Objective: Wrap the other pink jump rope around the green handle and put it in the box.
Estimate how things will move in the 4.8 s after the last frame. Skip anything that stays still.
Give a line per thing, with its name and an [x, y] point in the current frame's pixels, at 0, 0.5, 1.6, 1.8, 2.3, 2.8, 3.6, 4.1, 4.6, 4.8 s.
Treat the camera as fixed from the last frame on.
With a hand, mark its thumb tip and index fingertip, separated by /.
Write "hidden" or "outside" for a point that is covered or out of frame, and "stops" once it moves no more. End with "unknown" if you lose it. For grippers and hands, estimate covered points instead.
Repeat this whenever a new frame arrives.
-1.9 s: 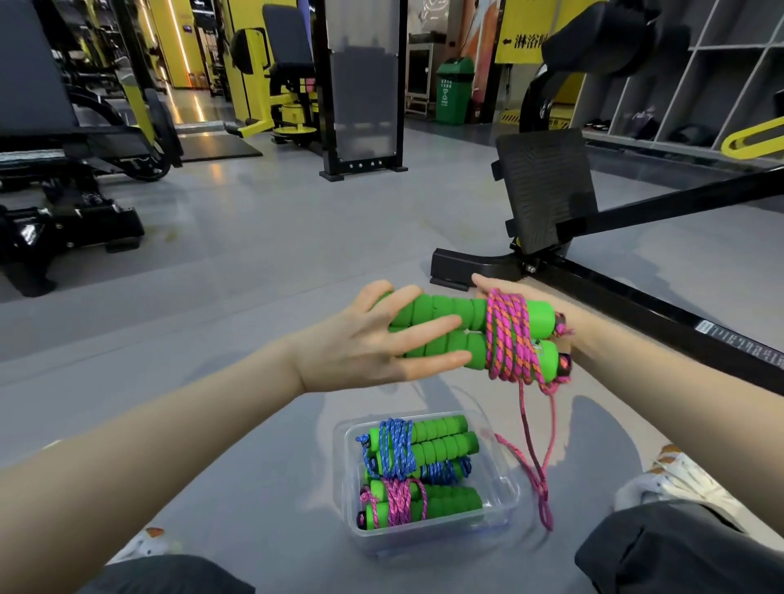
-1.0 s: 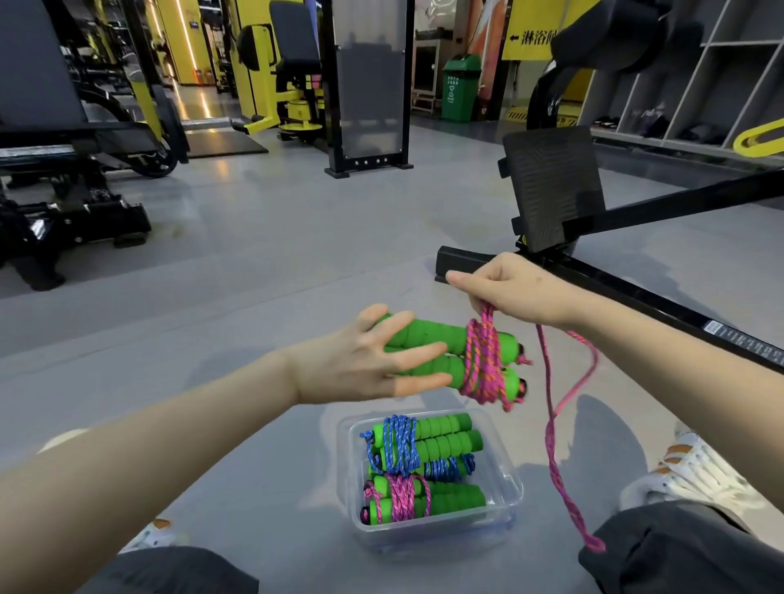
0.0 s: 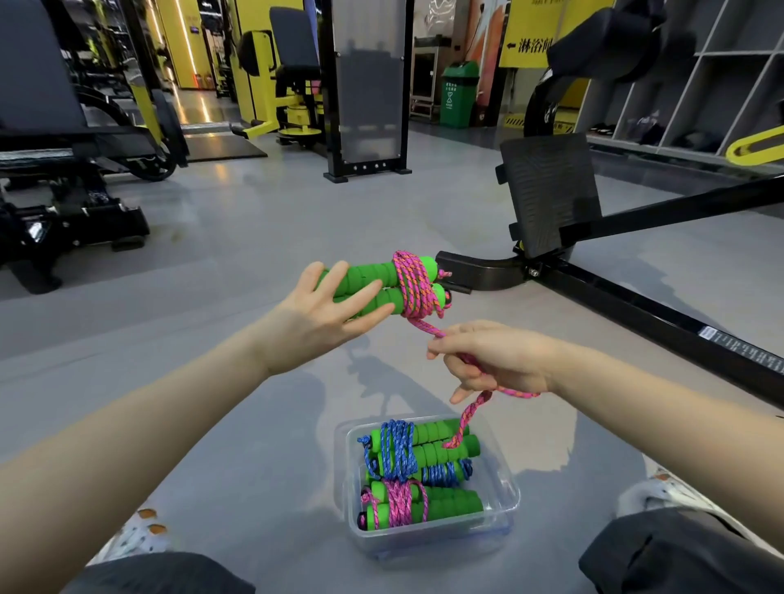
pink jump rope with green handles: [392, 288] [375, 290] [492, 324] [443, 288] [412, 278] [436, 311] [440, 336] [434, 452] [436, 483] [436, 484]
left hand: [349, 299]/[385, 293] [331, 309]/[367, 297] [429, 332]/[472, 331] [376, 301]/[426, 291] [344, 301]/[400, 278] [398, 323]/[427, 321] [395, 346]/[436, 343] [388, 472]/[415, 442] [385, 497]/[426, 483] [373, 509]/[426, 486]
right hand: [426, 348]/[428, 360] [456, 339]/[457, 347] [496, 310]/[494, 313] [472, 310]/[482, 321] [470, 310]/[463, 323] [472, 295]/[474, 309] [464, 357]/[463, 315] [463, 462]/[437, 449] [453, 474]/[460, 465] [442, 467]/[459, 468]

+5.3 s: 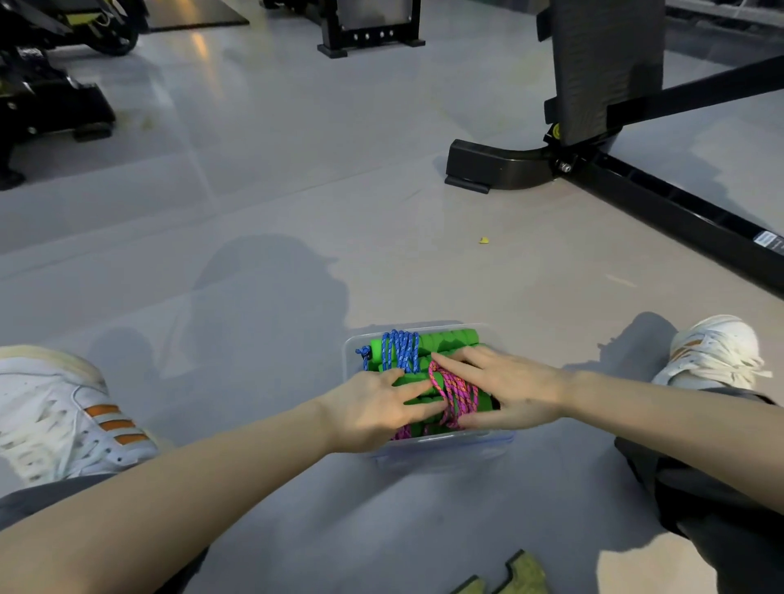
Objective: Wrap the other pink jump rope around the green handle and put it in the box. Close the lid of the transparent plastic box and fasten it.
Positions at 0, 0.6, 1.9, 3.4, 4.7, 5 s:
pink jump rope with green handles: [441, 396] [445, 400] [439, 399] [402, 351] [395, 371] [395, 365]
transparent plastic box: [431, 393] [431, 393] [430, 391] [398, 340] [392, 365] [392, 365]
clear plastic lid with blue rim: [437, 435] [437, 435] [437, 435] [437, 435] [450, 501] [448, 452]
left hand: [390, 422]/[442, 400] [392, 417]/[432, 387] [418, 430]/[460, 376] [382, 376]/[420, 326] [427, 432]/[422, 375] [446, 388]/[432, 345]
right hand: [454, 417]/[434, 348] [458, 431]/[448, 382] [503, 352]/[510, 352] [464, 317]/[463, 321] [485, 409]/[482, 402] [494, 360]/[485, 353]

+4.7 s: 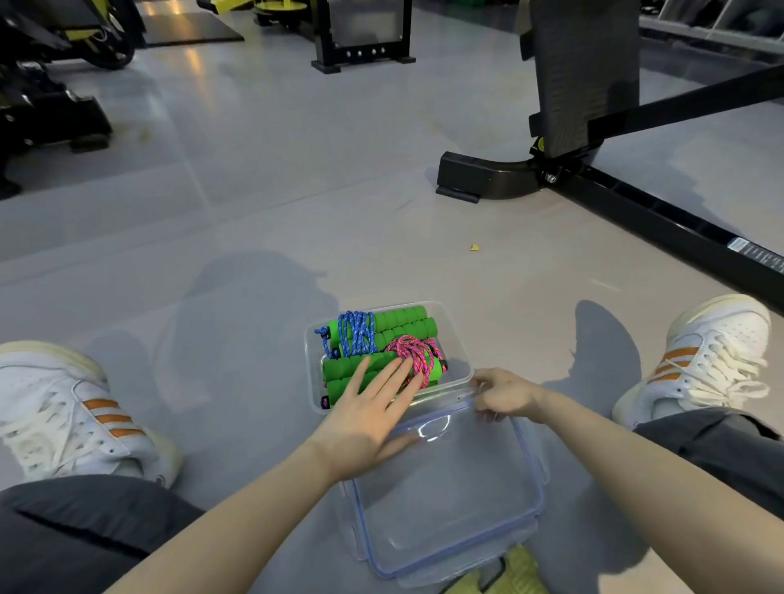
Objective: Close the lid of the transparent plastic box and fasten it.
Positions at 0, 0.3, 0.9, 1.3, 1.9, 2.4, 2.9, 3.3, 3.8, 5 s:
pink jump rope with green handles: [390, 370] [403, 412] stops
transparent plastic box: [387, 361] [387, 361] [387, 361] [387, 361] [386, 361] [403, 402] [403, 429] [378, 432] [381, 429] [380, 424]
clear plastic lid with blue rim: [443, 487] [441, 436] [379, 278] [384, 335] [378, 338] [395, 383] [397, 417] [372, 421] [381, 412] [377, 408]
left hand: [421, 428]/[416, 374] [438, 382]/[425, 343] [374, 292]/[391, 297] [335, 318]/[312, 305] [334, 335]/[314, 344] [385, 373]/[355, 306] [410, 384]/[377, 347] [422, 392]/[418, 347] [428, 400]/[418, 373] [326, 356]/[314, 388]
right hand: [476, 406]/[474, 400] [484, 357]/[475, 350] [475, 242]/[458, 266] [467, 334]/[468, 321] [438, 317]/[460, 335] [449, 346]/[480, 350] [469, 382]/[487, 405] [432, 361]/[444, 376] [451, 369]/[447, 364] [435, 367]/[441, 386]

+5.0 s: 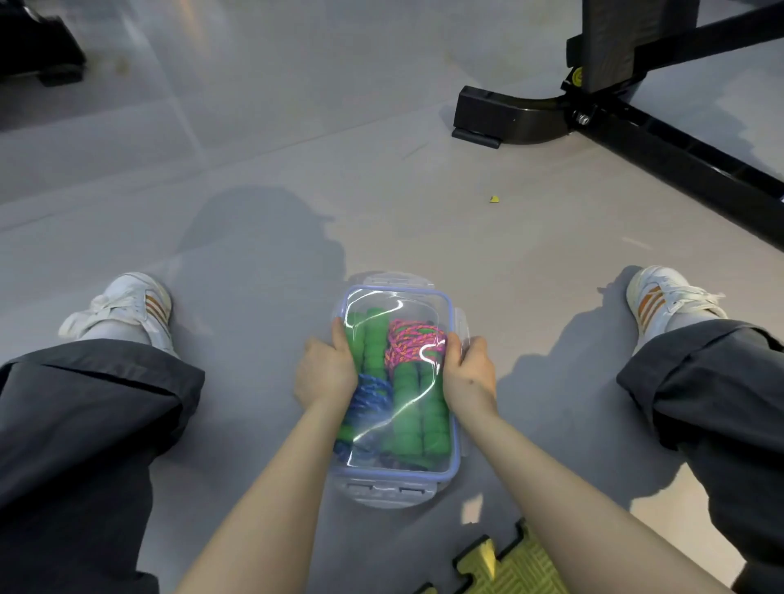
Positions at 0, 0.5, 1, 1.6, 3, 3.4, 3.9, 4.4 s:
transparent plastic box: [394, 394] [399, 389] [396, 390] [397, 389] [415, 374] [417, 370] [412, 388] [409, 373]
clear plastic lid with blue rim: [394, 383] [399, 378] [396, 381] [396, 379] [415, 366] [419, 359] [412, 373] [407, 361]
left hand: [333, 319]/[321, 352] [383, 324]/[368, 302] [444, 369]/[428, 333] [419, 351]/[416, 322] [376, 288]/[362, 281] [367, 300]/[346, 330] [354, 330]/[328, 304] [442, 321]/[421, 289]
right hand: [453, 333]/[458, 352] [453, 321]/[457, 343] [450, 332]/[452, 330] [455, 341]/[458, 320] [441, 313]/[441, 281] [422, 302]/[409, 277] [491, 366]/[510, 351] [484, 337]/[492, 344]

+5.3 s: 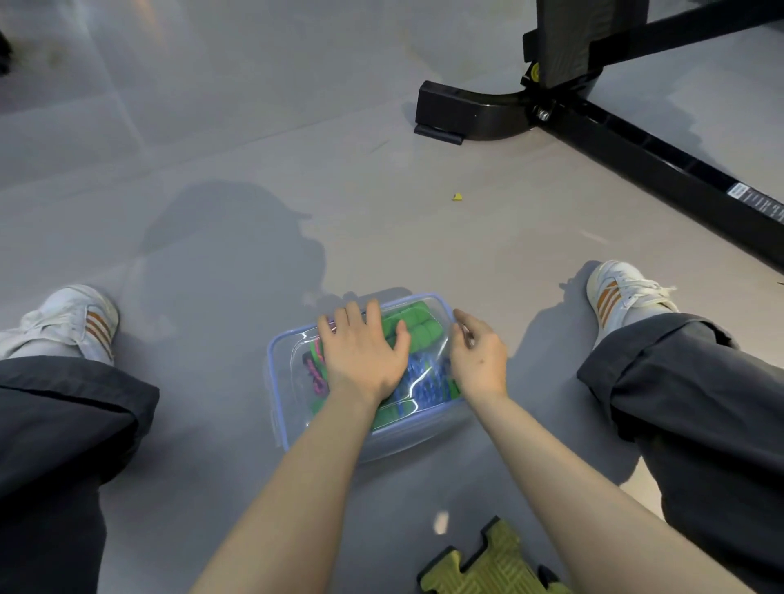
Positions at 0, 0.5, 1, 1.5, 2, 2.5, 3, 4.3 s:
left hand: [397, 317]/[368, 311] [402, 316]/[369, 319] [395, 323]/[367, 334] [411, 376]/[379, 317] [340, 380]/[308, 368] [325, 360]/[304, 374] [306, 348]/[300, 360] [394, 455]/[347, 364]
right hand: [455, 321]/[455, 313] [461, 326]/[469, 317] [448, 314]/[452, 326] [421, 348]/[441, 306] [370, 358]/[376, 317] [342, 334]/[349, 298] [342, 326]/[356, 315] [342, 332]/[348, 316]

